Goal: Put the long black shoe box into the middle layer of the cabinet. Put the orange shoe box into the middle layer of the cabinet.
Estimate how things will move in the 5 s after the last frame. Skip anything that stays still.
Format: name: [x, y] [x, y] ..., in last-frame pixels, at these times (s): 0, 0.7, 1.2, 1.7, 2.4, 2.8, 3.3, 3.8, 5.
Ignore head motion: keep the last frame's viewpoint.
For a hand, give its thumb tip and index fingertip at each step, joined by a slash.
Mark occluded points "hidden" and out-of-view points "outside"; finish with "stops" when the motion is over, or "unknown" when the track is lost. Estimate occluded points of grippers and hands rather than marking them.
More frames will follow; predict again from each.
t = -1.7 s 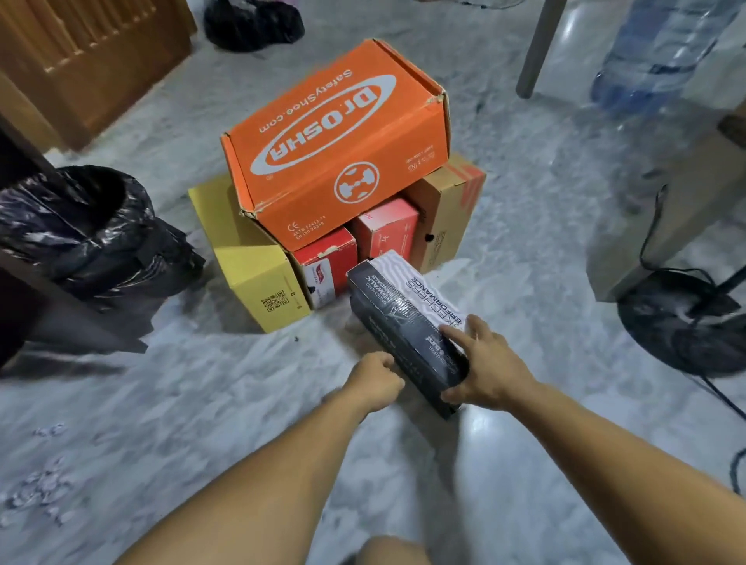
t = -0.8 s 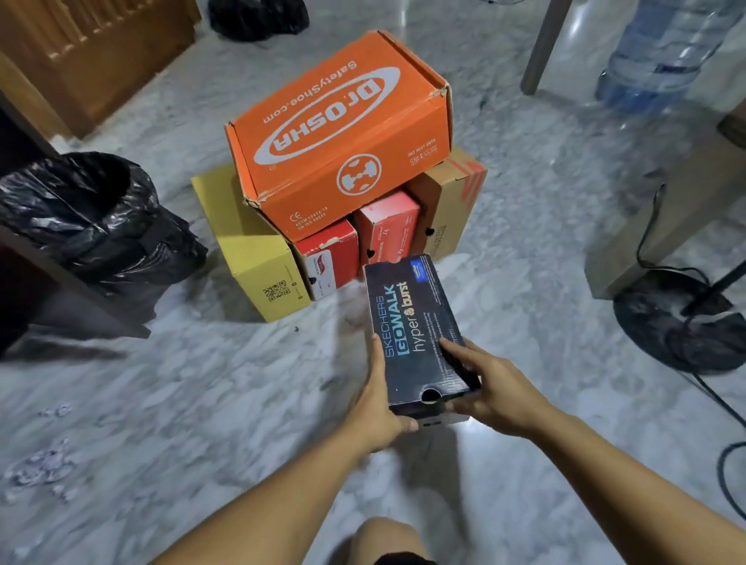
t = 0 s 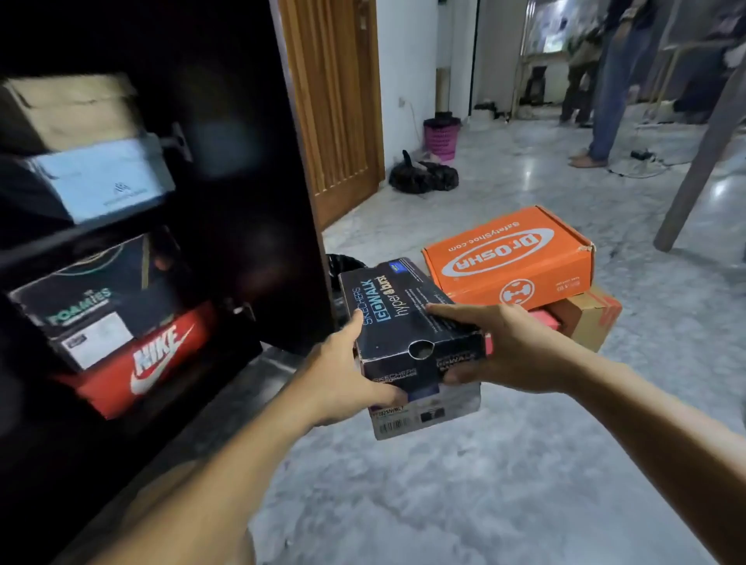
black and white Skechers shoe box: [410, 341] [113, 84] [39, 11] [42, 52] [41, 54] [19, 35] [34, 38] stops
orange Dr. Osha shoe box: [511, 261] [511, 261] [511, 261] [511, 261] [511, 261] [511, 261] [511, 261] [511, 261] [501, 278]
left hand: [411, 405]/[377, 308] [93, 125]/[28, 25] outside [25, 26]/outside [39, 39]/outside [57, 39]/outside [301, 229]/[287, 231] [456, 305]/[443, 290] [461, 301]/[426, 271]
right hand: [446, 380]/[423, 302] [143, 94]/outside outside [73, 30]/outside [87, 42]/outside [114, 60]/[109, 33] [331, 170]/[325, 169] [507, 260]/[508, 247] [570, 271]/[569, 249]

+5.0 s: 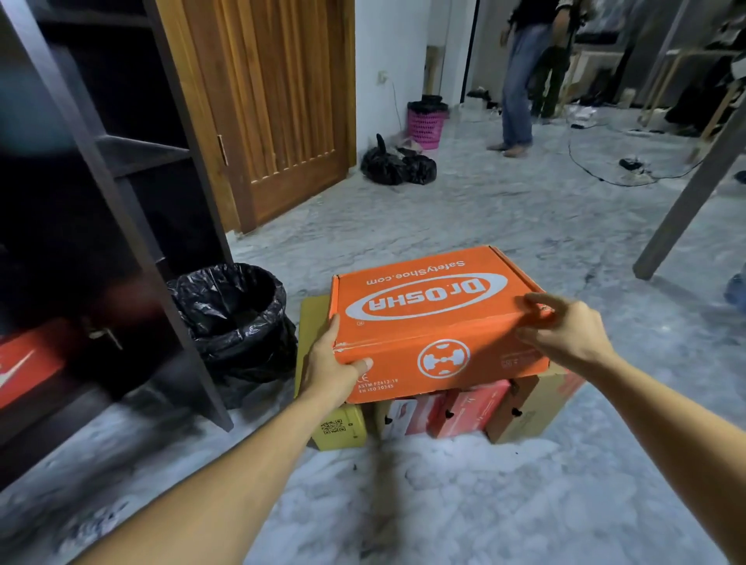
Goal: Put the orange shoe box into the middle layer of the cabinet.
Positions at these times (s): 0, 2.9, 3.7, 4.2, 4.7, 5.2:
orange Dr. Osha shoe box: [437, 323] outside outside outside outside outside
right hand: [523, 333]/[525, 298] outside outside outside outside [128, 311]/[145, 300]

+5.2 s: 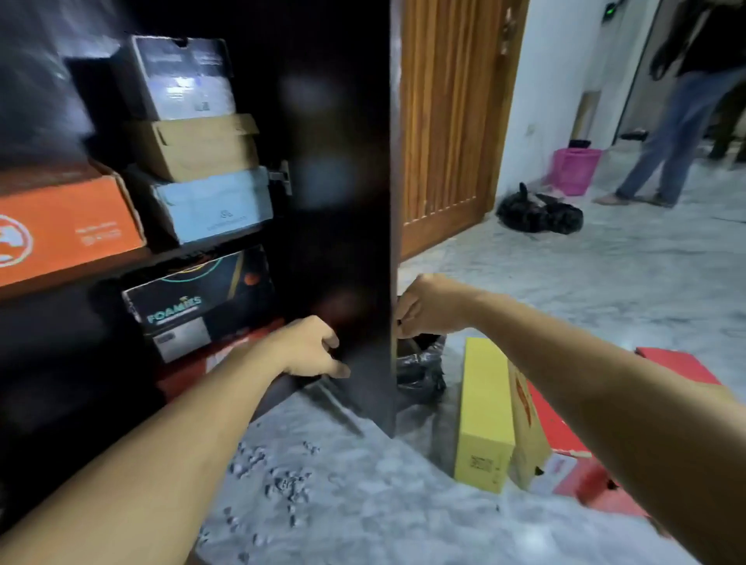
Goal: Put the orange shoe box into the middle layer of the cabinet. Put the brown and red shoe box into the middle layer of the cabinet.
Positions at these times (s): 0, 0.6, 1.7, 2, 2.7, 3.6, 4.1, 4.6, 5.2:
brown and red Skechers shoe box: hidden [717, 425] outside outside outside [479, 413] [221, 305] [12, 157] outside
left hand: [352, 374]/[336, 347] [606, 451]/[586, 427] [729, 464]/[709, 435] [719, 458]/[695, 432] [730, 397]/[697, 334] [396, 531]/[322, 354] outside outside outside
right hand: [398, 331]/[401, 325] [679, 430]/[692, 431] outside outside outside [662, 537]/[575, 354] [253, 358]/[259, 228] [1, 147]/outside outside

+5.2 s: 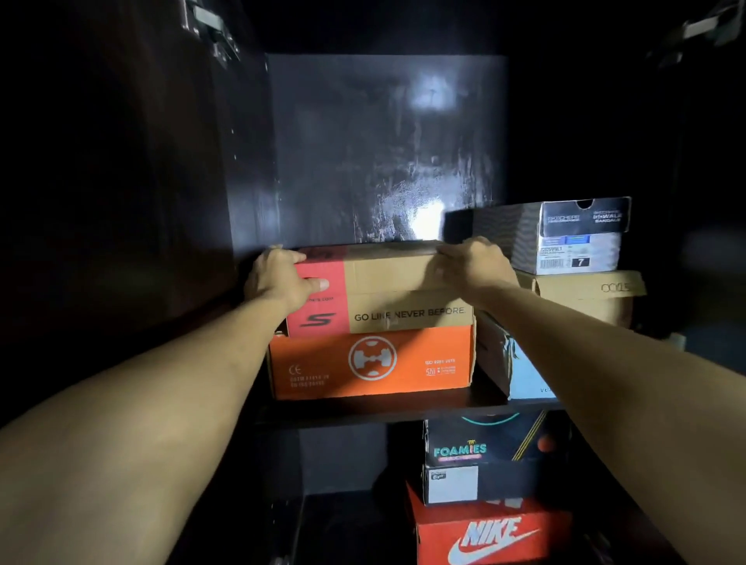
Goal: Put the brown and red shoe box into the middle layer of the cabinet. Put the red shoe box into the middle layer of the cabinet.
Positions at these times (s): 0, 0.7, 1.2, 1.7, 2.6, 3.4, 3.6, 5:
left hand: [329, 283]/[302, 255] [323, 289]/[296, 243] [479, 419]/[457, 379] outside unknown
right hand: [436, 265]/[435, 257] [460, 282]/[433, 234] [547, 386]/[552, 347] outside unknown

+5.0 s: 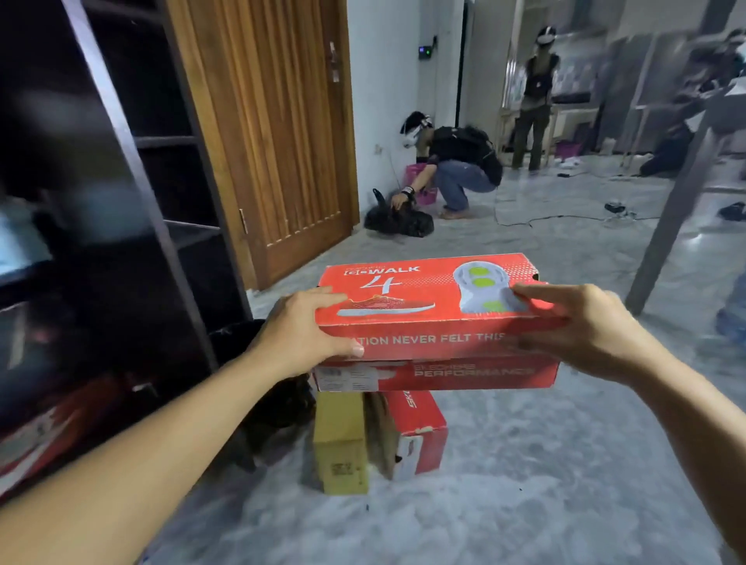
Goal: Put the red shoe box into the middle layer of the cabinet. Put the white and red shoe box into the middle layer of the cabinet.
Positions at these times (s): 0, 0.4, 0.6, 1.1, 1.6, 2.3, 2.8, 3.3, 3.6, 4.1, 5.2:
red GoWalk 4 shoe box: [434, 323] [92, 355] outside outside outside outside outside outside stops
white and red ArchFit shoe box: [410, 431] [410, 431] [410, 431] [410, 431] [410, 431] [410, 431] [410, 431] [410, 431] [410, 431] [410, 431] [455, 418]
left hand: [367, 354]/[347, 291] [33, 398]/[35, 298] outside unknown
right hand: [509, 343]/[509, 298] [287, 329]/[291, 259] [59, 312]/[96, 233] outside outside outside outside outside [233, 303]/[243, 289] [397, 408]/[403, 397] [517, 428]/[511, 430]

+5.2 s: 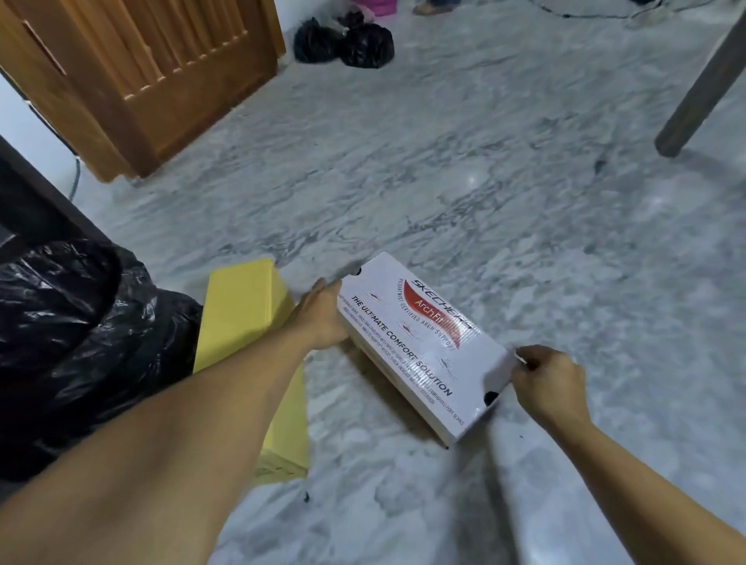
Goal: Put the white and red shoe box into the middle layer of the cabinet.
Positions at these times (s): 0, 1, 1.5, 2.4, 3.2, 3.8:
white and red ArchFit shoe box: [425, 347] [485, 354] [248, 454] hidden hidden hidden
left hand: [353, 332]/[348, 289] [388, 400]/[382, 329] outside unknown
right hand: [523, 372]/[513, 373] [550, 430]/[597, 362] unknown

